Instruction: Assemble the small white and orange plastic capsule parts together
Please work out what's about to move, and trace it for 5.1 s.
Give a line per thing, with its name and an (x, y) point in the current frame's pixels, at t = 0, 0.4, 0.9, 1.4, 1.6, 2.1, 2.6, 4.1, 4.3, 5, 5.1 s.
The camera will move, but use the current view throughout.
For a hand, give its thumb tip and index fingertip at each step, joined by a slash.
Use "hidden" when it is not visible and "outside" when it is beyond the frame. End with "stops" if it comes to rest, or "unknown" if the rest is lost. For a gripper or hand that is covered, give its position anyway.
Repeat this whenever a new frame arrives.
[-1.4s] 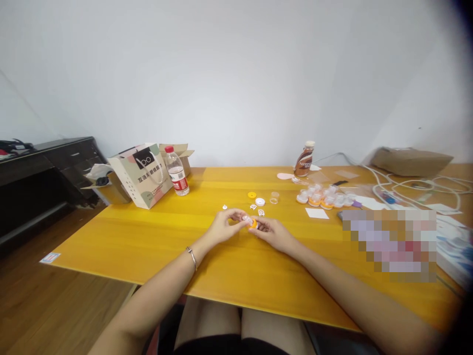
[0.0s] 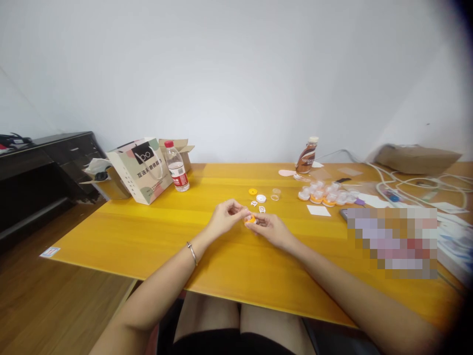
orange and white capsule toy: (251, 220) (252, 221) (250, 224) (253, 222) (253, 222) (252, 228) (253, 226) hidden (305, 196) stops
left hand: (248, 211)/(244, 210) (248, 214)/(251, 213) (246, 218)/(253, 214) (248, 221)/(257, 213) (246, 216)/(249, 209) (249, 225)/(260, 226) (248, 219)/(251, 209) (244, 222)/(250, 218) (255, 239)/(262, 227) (250, 196)/(253, 193) (249, 196)/(250, 196)
right hand: (248, 224)/(247, 227) (249, 226)/(247, 225) (251, 228)/(251, 234) (251, 228)/(249, 229) (251, 228)/(249, 227) (251, 234)/(254, 239) (250, 232)/(252, 234) unknown

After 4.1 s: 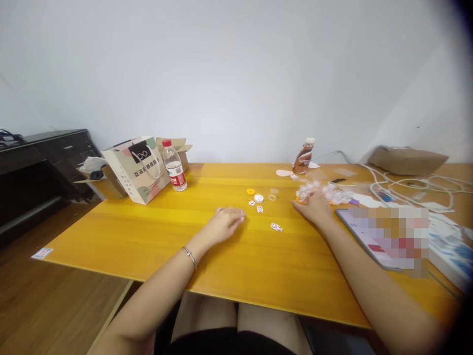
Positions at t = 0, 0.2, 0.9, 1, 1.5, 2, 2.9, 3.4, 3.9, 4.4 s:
round orange base: (251, 190) (251, 190) (251, 192) (250, 193) (254, 223) (254, 226) (252, 224) (253, 225) (254, 219) (253, 219)
left hand: (241, 222)/(247, 218) (252, 239)/(259, 227) (247, 196)/(249, 193) (246, 196)/(247, 195) (255, 228)/(255, 222) (227, 206)/(228, 207) (247, 219)/(246, 220) (251, 224)/(250, 225) (250, 224)/(252, 222) unknown

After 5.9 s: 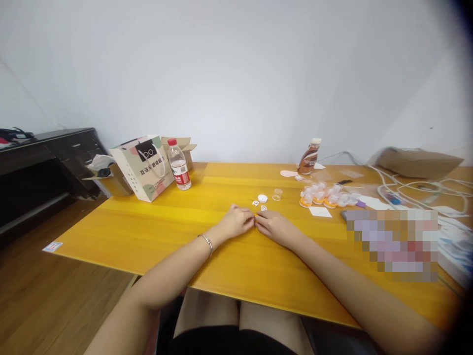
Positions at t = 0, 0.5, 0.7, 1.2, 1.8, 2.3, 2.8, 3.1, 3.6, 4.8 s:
left hand: (254, 220)/(253, 222) (255, 217)/(256, 217) (254, 213)/(256, 213) (243, 218)/(243, 215) (239, 212)/(239, 214) (248, 215)/(247, 215) (254, 216)/(255, 215) (254, 215)/(254, 216) (254, 214)/(251, 213) (248, 215)/(248, 216)
right hand: (256, 223)/(255, 225) (257, 219)/(255, 217) (259, 215)/(259, 212) (262, 210)/(266, 210) (260, 214)/(263, 211) (260, 216)/(262, 212) stops

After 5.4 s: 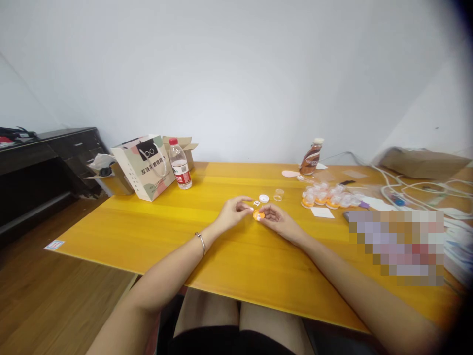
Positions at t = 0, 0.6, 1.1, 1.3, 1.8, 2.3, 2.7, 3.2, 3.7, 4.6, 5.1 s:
round orange base: (258, 215) (257, 217) (257, 218) (257, 218) (267, 206) (274, 200) (263, 207) (261, 210) (259, 211) (259, 216) (258, 216)
round white cover: (264, 198) (264, 198) (264, 198) (264, 198) (264, 198) (264, 193) (245, 203) (256, 206) (256, 210) (256, 214) (255, 214)
left hand: (253, 210)/(253, 205) (256, 213)/(255, 214) (257, 215)/(251, 211) (259, 215)/(252, 211) (257, 202)/(258, 201) (263, 196)/(260, 198) (243, 201)/(243, 199) (256, 213)/(256, 201) (257, 215)/(260, 204) (257, 217)/(262, 208) (257, 218)/(256, 213)
right hand: (259, 218)/(260, 213) (257, 220)/(256, 212) (257, 221)/(257, 214) (257, 221)/(257, 214) (270, 208)/(270, 201) (274, 204)/(275, 197) (263, 211)/(265, 203) (259, 216)/(262, 208) (259, 216)/(260, 209) (257, 221)/(260, 210) (256, 220)/(258, 212)

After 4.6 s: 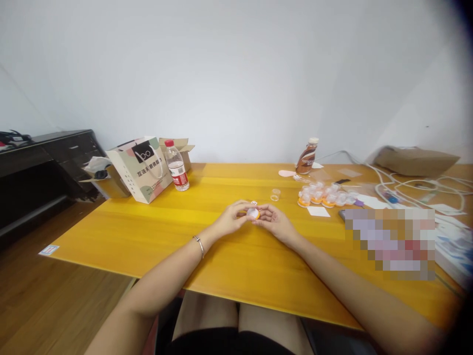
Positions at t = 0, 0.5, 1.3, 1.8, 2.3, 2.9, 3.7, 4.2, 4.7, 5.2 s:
round white cover: (253, 214) (252, 215) (250, 213) (250, 211) (238, 228) stops
left hand: (254, 217)/(259, 208) (254, 218)/(253, 213) (252, 217)/(254, 212) (253, 214)/(254, 211) (240, 232)/(242, 223) (250, 218)/(250, 217) (247, 219)/(248, 219) (245, 224)/(250, 222) (247, 219)/(250, 219) (247, 219)/(250, 218)

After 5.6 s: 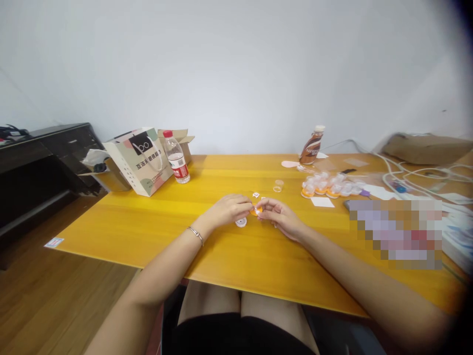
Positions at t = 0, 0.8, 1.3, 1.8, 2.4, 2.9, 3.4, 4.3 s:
round white cover: (241, 222) (245, 209) (253, 205) (253, 209) (250, 223) stops
long printed white cutout: hidden (275, 223) (275, 223) (275, 223) (275, 223) (271, 219) (267, 205) (259, 208)
small printed white cutout: (264, 200) (264, 200) (264, 200) (264, 200) (264, 200) (265, 201) (247, 206) (254, 205)
left hand: (249, 212)/(250, 212) (245, 214)/(250, 207) (252, 210)/(255, 200) (252, 214)/(257, 205) (252, 230)/(255, 221) (261, 205)/(269, 200) (246, 207)/(250, 207) (255, 208)/(257, 203)
right hand: (259, 214)/(257, 208) (259, 212)/(256, 199) (255, 212)/(258, 202) (255, 215)/(258, 204) (276, 199)/(280, 200) (268, 223)/(271, 217) (263, 208)/(265, 210) (261, 208)/(258, 206)

